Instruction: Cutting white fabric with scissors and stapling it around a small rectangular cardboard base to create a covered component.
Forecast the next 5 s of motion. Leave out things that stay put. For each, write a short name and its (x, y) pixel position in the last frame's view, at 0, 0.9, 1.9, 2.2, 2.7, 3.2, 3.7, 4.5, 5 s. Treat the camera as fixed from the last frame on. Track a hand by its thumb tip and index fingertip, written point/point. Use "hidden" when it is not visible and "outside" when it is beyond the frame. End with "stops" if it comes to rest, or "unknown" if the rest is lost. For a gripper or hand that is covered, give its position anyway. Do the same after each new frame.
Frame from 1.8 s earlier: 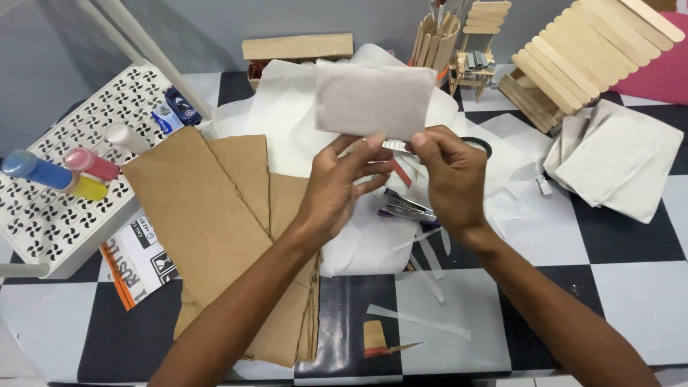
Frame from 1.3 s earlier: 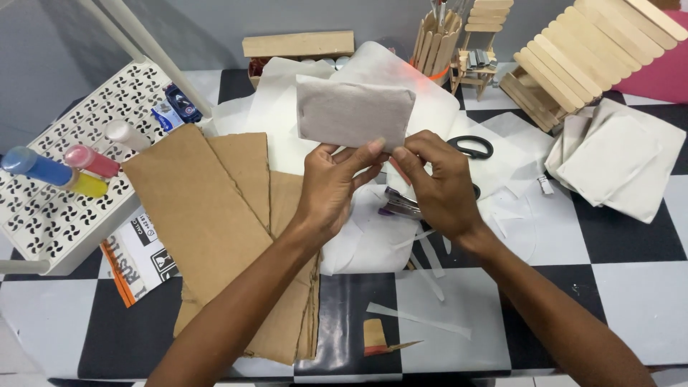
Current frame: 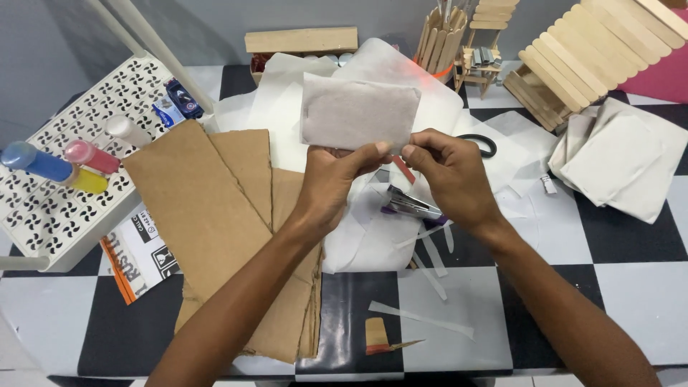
small fabric-covered cardboard rectangle: (359, 114) (356, 113) (365, 117) (373, 116) (374, 112) (385, 118) (389, 115) (383, 116) (391, 122)
purple stapler: (414, 205) (418, 181) (419, 180) (429, 181) (445, 166) (436, 166) (443, 159) (407, 177) (415, 181)
left hand: (392, 144)/(381, 138) (388, 146)/(380, 144) (394, 154)/(385, 147) (377, 123)/(373, 131) (370, 111)/(364, 116) (382, 131)/(379, 129) (389, 138)/(385, 138) (387, 138)/(386, 141) (394, 145)/(391, 149)
right hand: (402, 148)/(396, 155) (412, 159)/(391, 158) (412, 159)/(396, 158) (419, 156)/(406, 159) (451, 146)/(417, 144) (397, 143)/(411, 126) (404, 135)/(418, 121) (405, 141)/(391, 154) (405, 148)/(398, 161)

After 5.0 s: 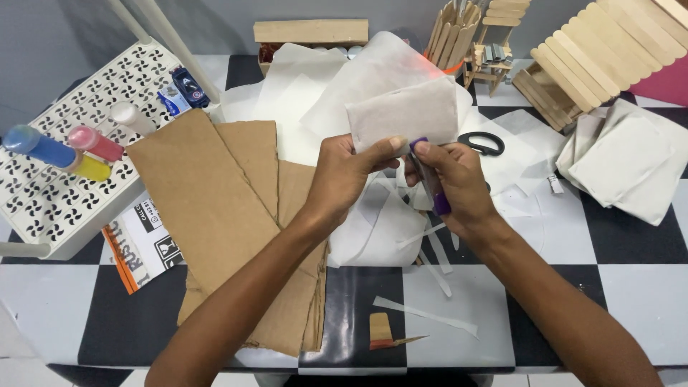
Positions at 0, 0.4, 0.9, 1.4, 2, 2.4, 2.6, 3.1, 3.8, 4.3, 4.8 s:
small fabric-covered cardboard rectangle: (403, 117) (388, 97) (352, 84) (303, 69) (312, 59) (290, 59) (332, 96) (378, 95) (383, 111) (367, 98) (359, 144)
purple stapler: (429, 176) (427, 168) (418, 197) (435, 198) stops
L-shaped white fabric sheet: (376, 68) (376, 68) (376, 68) (389, 88) (425, 76) (473, 81) (471, 145) (404, 151) (427, 115) (428, 63) (348, 72)
left hand: (406, 140)/(401, 145) (388, 119)/(387, 121) (354, 102)/(348, 101) (301, 85)/(289, 81) (302, 96)/(297, 85) (278, 97)/(283, 65) (307, 124)/(327, 103) (356, 117)/(360, 107) (368, 132)/(367, 120) (383, 137)/(361, 106) (339, 101)/(346, 90)
right hand: (416, 143)/(408, 157) (416, 145)/(402, 146) (408, 208)/(405, 181) (449, 114)/(465, 82) (467, 53)/(471, 39) (514, 19)/(515, 6) (495, 68)/(476, 60) (454, 61)/(458, 9) (451, 38)/(469, 5) (367, 105)/(394, 66) (365, 149)/(414, 89)

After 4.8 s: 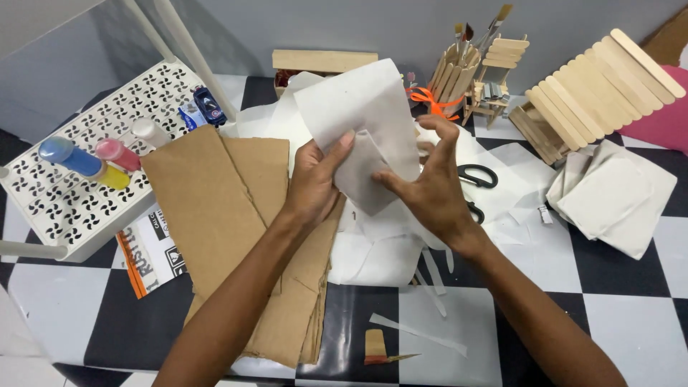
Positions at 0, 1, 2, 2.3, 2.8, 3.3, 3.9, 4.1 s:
small fabric-covered cardboard rectangle: (368, 172) (401, 136) (381, 161) (384, 169) (405, 154) (405, 166) (407, 164) (419, 166)
L-shaped white fabric sheet: (365, 116) (347, 123) (402, 203) (406, 207) (413, 199) (422, 119) (420, 129) (436, 132)
left hand: (352, 133)/(359, 123) (355, 142)/(352, 117) (365, 143)/(370, 142) (371, 146)/(378, 146) (362, 145)/(345, 122) (373, 159)/(380, 165) (392, 173)/(389, 179) (408, 183)/(402, 191)
right hand: (373, 177)/(420, 126) (391, 146)/(404, 153) (401, 144)/(405, 142) (401, 145)/(402, 122) (413, 143)/(423, 132) (404, 168)/(398, 172) (453, 176)/(431, 168) (485, 159)/(462, 127)

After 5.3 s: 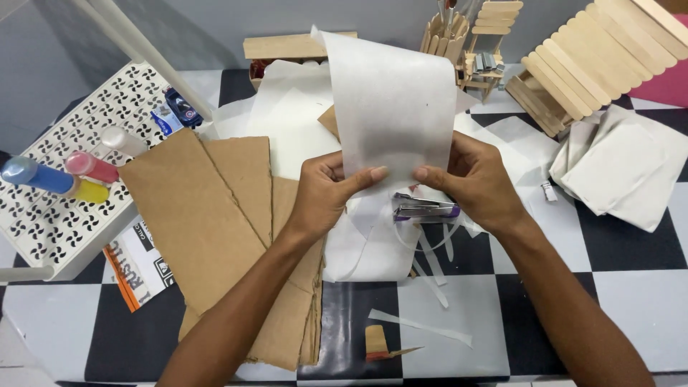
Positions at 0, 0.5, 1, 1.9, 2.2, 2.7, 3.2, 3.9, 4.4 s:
small fabric-covered cardboard rectangle: (391, 145) (394, 149) (390, 146) (384, 144) (384, 140) (388, 145) (391, 146) (394, 157) (395, 159)
L-shaped white fabric sheet: (392, 108) (402, 110) (388, 111) (376, 112) (380, 112) (384, 119) (385, 119) (391, 129) (393, 132)
left hand: (390, 169)/(387, 167) (389, 174)/(390, 170) (386, 173)/(384, 171) (400, 174)/(393, 168) (391, 171)/(388, 172) (388, 178)/(392, 170) (392, 176)/(389, 177) (389, 185)/(387, 196) (389, 194)/(391, 190)
right hand: (405, 173)/(406, 147) (412, 179)/(413, 156) (414, 172)/(430, 128) (401, 172)/(397, 182) (399, 175)/(396, 183) (409, 175)/(406, 165) (410, 176)/(408, 167) (424, 179)/(422, 163) (420, 185)/(423, 160)

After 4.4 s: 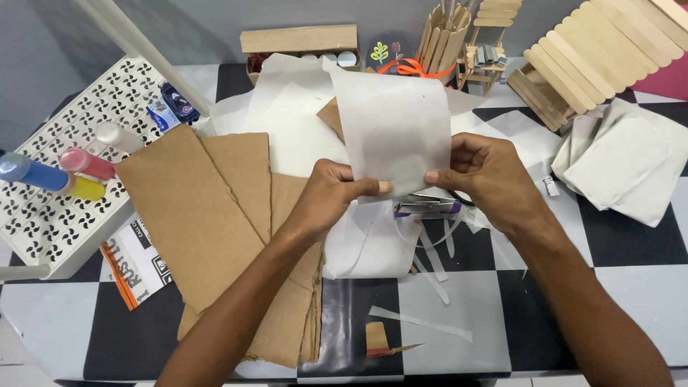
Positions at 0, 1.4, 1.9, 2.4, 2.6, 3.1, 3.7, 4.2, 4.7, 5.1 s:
small fabric-covered cardboard rectangle: (396, 153) (372, 122) (384, 139) (385, 143) (383, 144) (389, 143) (389, 140) (368, 126) (398, 162) (384, 157)
purple stapler: (427, 206) (404, 202) (409, 207) (406, 209) (406, 210) (410, 206) (410, 206) (410, 210) (418, 233) (418, 233)
L-shaped white fabric sheet: (393, 126) (363, 103) (375, 112) (378, 122) (377, 123) (384, 126) (386, 122) (370, 101) (409, 151) (381, 145)
left hand: (389, 188)/(391, 185) (374, 167)/(372, 177) (387, 171)/(388, 176) (384, 173)/(381, 182) (386, 169)/(383, 183) (390, 169)/(392, 183) (391, 164)/(396, 174) (363, 147)/(367, 151) (369, 171)/(362, 175) (354, 149)/(357, 132)
right hand: (421, 179)/(423, 154) (402, 187)/(390, 181) (395, 183)/(390, 180) (393, 183)/(383, 179) (396, 184)/(385, 180) (400, 182)/(392, 181) (399, 181)/(396, 191) (399, 219)/(419, 198) (440, 142)/(446, 127) (431, 145)/(473, 55)

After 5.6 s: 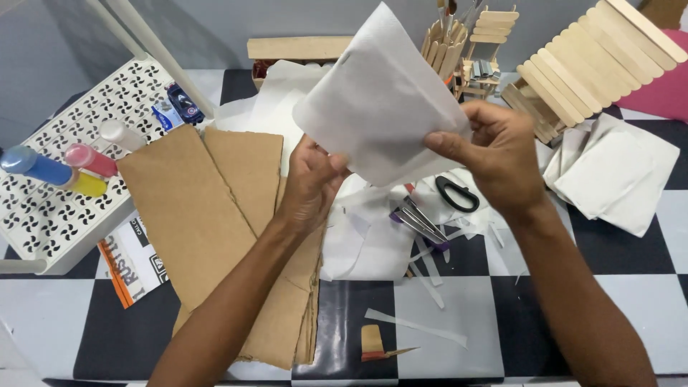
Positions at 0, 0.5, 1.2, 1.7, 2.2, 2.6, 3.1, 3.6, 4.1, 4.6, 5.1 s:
small fabric-covered cardboard rectangle: (371, 113) (356, 116) (311, 104) (287, 93) (277, 93) (277, 93) (285, 68) (309, 76) (307, 82) (306, 81) (312, 82)
L-shaped white fabric sheet: (382, 102) (361, 105) (338, 104) (316, 104) (312, 101) (310, 102) (338, 68) (370, 79) (367, 84) (370, 87) (381, 93)
black-handled scissors: (455, 189) (455, 189) (455, 189) (441, 169) (451, 177) (427, 213) (365, 227) (385, 199) (385, 194) (385, 190) (390, 188)
left hand: (345, 155)/(341, 120) (376, 162)/(369, 149) (346, 132)/(338, 122) (317, 117)/(306, 110) (314, 118)/(308, 122) (309, 114)/(306, 108) (328, 80)/(314, 71) (347, 102)/(334, 91) (349, 109)/(340, 97) (348, 107)/(339, 95) (357, 109)/(343, 95)
right hand: (429, 141)/(431, 123) (396, 154)/(403, 144) (446, 122)/(444, 111) (455, 193)/(457, 162) (469, 197)/(463, 169) (430, 263)/(418, 212) (359, 294)/(348, 228) (364, 258)/(363, 195) (365, 245)/(365, 191) (366, 240)/(365, 192) (364, 236)/(369, 187)

